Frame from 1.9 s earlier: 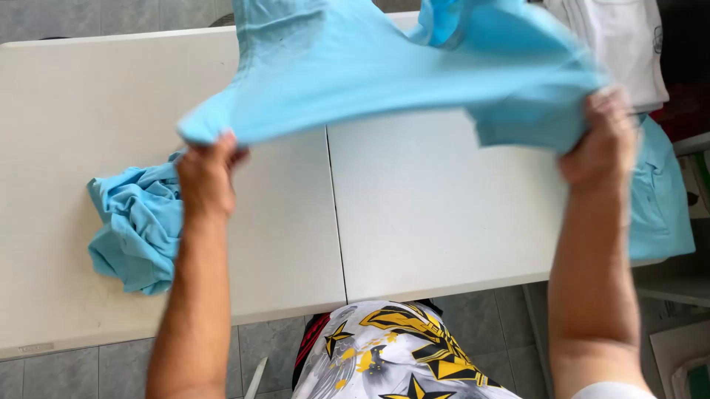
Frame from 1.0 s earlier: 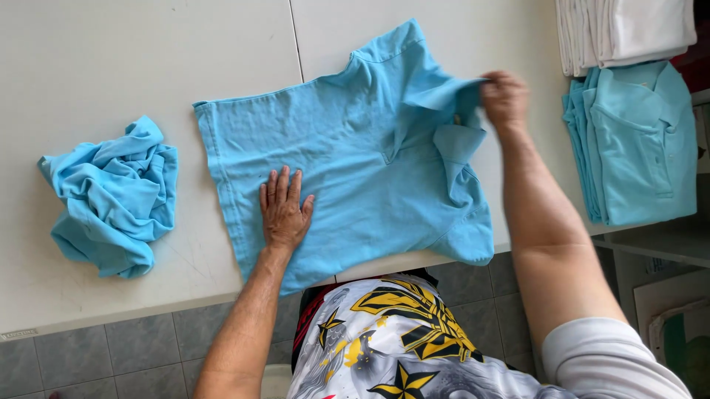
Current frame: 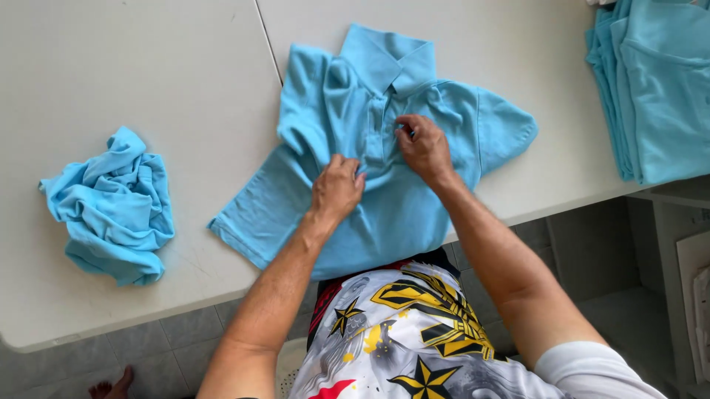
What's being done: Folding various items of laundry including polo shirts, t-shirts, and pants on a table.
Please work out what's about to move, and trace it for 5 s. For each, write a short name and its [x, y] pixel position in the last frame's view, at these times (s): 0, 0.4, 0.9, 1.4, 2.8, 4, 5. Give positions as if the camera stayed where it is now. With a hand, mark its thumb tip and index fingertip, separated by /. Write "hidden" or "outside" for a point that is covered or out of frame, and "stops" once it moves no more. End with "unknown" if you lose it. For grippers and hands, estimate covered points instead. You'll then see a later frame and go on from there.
light blue polo shirt: [372, 166] [375, 170] [382, 176] [385, 179] [385, 185] [385, 193] [360, 192]
left hand: [363, 174]/[359, 161] [388, 148]/[370, 133] [382, 142]/[365, 130] [387, 145]/[366, 134] [380, 149]/[384, 148] [388, 156]/[385, 149] [314, 191]/[309, 175]
right hand: [397, 132]/[398, 121] [393, 140]/[392, 133] [396, 142]/[401, 139] [399, 141]/[403, 139] [396, 144]/[393, 142] [391, 146]/[391, 141] [416, 153]/[417, 141]

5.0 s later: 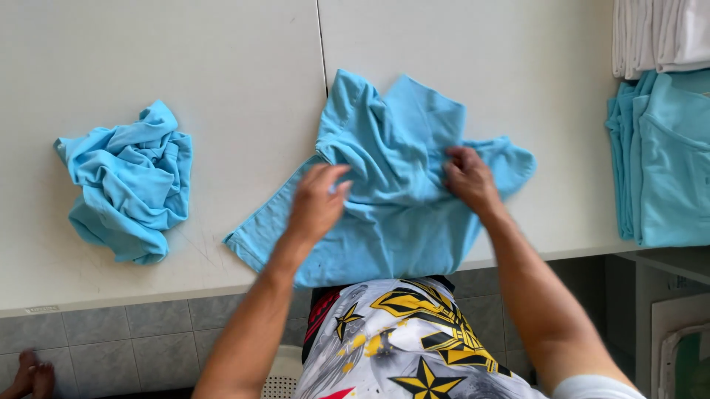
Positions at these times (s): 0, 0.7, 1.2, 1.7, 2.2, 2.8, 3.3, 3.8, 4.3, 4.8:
light blue polo shirt: [383, 194] [331, 157] outside [381, 80] [383, 134] [393, 140] [387, 148] [391, 157] [387, 147] [386, 103]
left hand: [346, 184]/[344, 169] [175, 185]/[170, 174] outside [305, 158]/[297, 142] [311, 190]/[300, 161] [307, 194]/[295, 165] [313, 185]/[300, 157] [312, 193]/[299, 165] [304, 167]/[290, 149] [315, 99]/[294, 71]
right hand: [446, 166]/[448, 154] [476, 33]/[480, 24] unknown

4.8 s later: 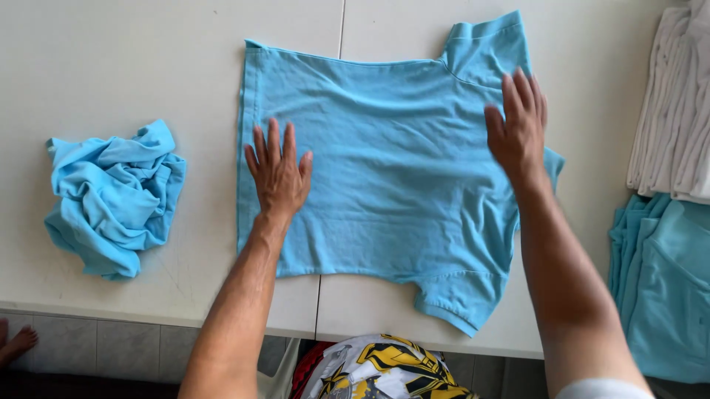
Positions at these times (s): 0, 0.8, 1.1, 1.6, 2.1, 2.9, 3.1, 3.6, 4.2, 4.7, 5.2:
light blue polo shirt: [383, 172] [391, 194] [385, 188] [385, 199] [388, 191] [392, 178] [394, 174] [394, 181] [391, 179] [395, 215] [390, 220]
left hand: [309, 159]/[289, 130] [282, 299]/[275, 275] [270, 300]/[266, 285] [252, 253]/[250, 242] [253, 195]/[247, 187] [303, 217]/[294, 197] [304, 217]/[295, 196] [304, 219]/[295, 198] [304, 218]/[295, 198] [300, 255]/[286, 229] [267, 141]/[274, 128]
right hand: [489, 109]/[508, 80] [506, 285]/[535, 276] [495, 290]/[513, 284] [534, 239]/[538, 227] [529, 209]/[537, 201] [519, 228]/[528, 219] [537, 235]/[543, 231] [522, 194]/[531, 192] [540, 232]/[546, 230] [508, 242]/[510, 238] [509, 156]/[533, 139]

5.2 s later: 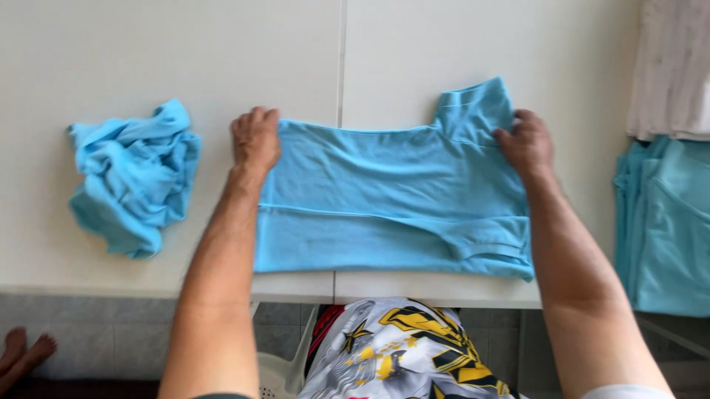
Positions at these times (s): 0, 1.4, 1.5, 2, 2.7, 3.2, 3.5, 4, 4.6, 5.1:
light blue polo shirt: [394, 199] [384, 206] [384, 207] [343, 199] [397, 199] [402, 203] [406, 210] [417, 161] [380, 163] [402, 202]
left hand: [271, 128]/[277, 115] [282, 217]/[260, 195] [278, 218]/[251, 199] [255, 204]/[243, 199] [368, 217]/[357, 187] [359, 217]/[331, 187] [347, 196]/[346, 200] [412, 147]/[400, 133] [390, 285]/[388, 273] [355, 238]/[345, 226]
right hand: [502, 131]/[523, 113] [470, 211]/[483, 187] [469, 211]/[482, 187] [422, 207]/[426, 181] [449, 210]/[478, 187] [432, 216]/[441, 187] [438, 223]/[448, 195] [441, 221]/[456, 197] [442, 200]/[460, 178] [421, 234]/[439, 219]

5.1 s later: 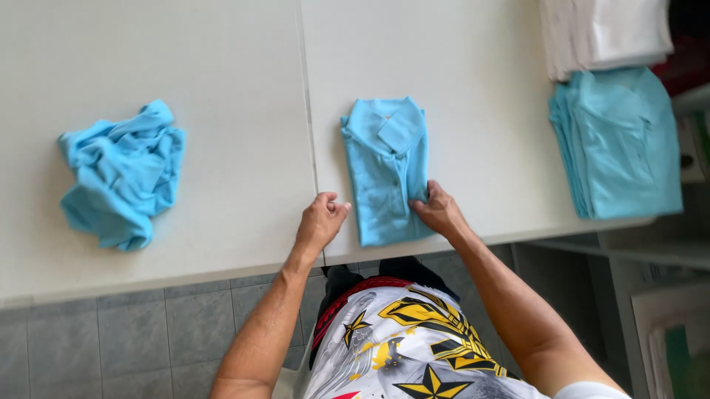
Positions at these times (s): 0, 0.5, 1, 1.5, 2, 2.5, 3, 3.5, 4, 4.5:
light blue polo shirt: [388, 172] [478, 190] [627, 138] [618, 184] [617, 187] [615, 191] [607, 207] stops
light blue polo shirt: [122, 177] [122, 177] [122, 177] [122, 177] [122, 177] [238, 161] [368, 178] [412, 206] [332, 89] [404, 160]
left hand: [348, 205]/[338, 198] [450, 184]/[450, 183] [570, 162]/[561, 164] [469, 204]/[468, 205] [230, 204]/[220, 200] [294, 194]/[284, 189] [411, 233]/[420, 194] [377, 215]/[371, 174] [188, 92]/[178, 68] [352, 202]/[354, 193]
right hand: [410, 199]/[425, 186] [497, 188]/[491, 176] [641, 162]/[641, 153] [592, 148]/[618, 123] [550, 138]/[561, 133] [410, 220]/[418, 193] [442, 191]/[413, 179] [486, 237]/[468, 220] [522, 38]/[513, 16] [424, 213]/[419, 204]

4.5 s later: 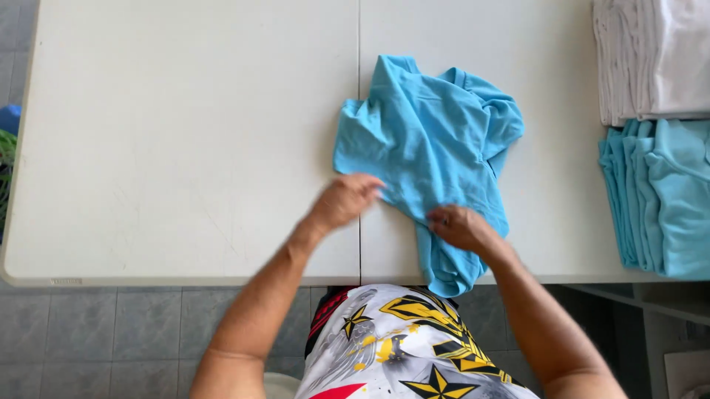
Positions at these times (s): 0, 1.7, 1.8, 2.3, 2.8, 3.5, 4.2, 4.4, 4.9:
light blue polo shirt: [430, 161] [407, 144] [392, 154] [366, 152] [370, 157] [375, 155] [367, 178] stops
left hand: [377, 197]/[379, 188] [173, 45]/[150, 17] [250, 60]/[232, 31] [300, 212]/[287, 186] [297, 217]/[284, 192] [310, 221]/[302, 193] [298, 175]/[285, 152] [298, 177]/[285, 155] [303, 174]/[289, 151]
right hand: [442, 215]/[437, 206] [681, 57]/outside [593, 84]/[596, 61] [484, 187]/[480, 186] [501, 137]/[502, 131] [475, 226]/[481, 226] [499, 128]/[512, 126] [488, 127]/[494, 130] [487, 129]/[504, 126]

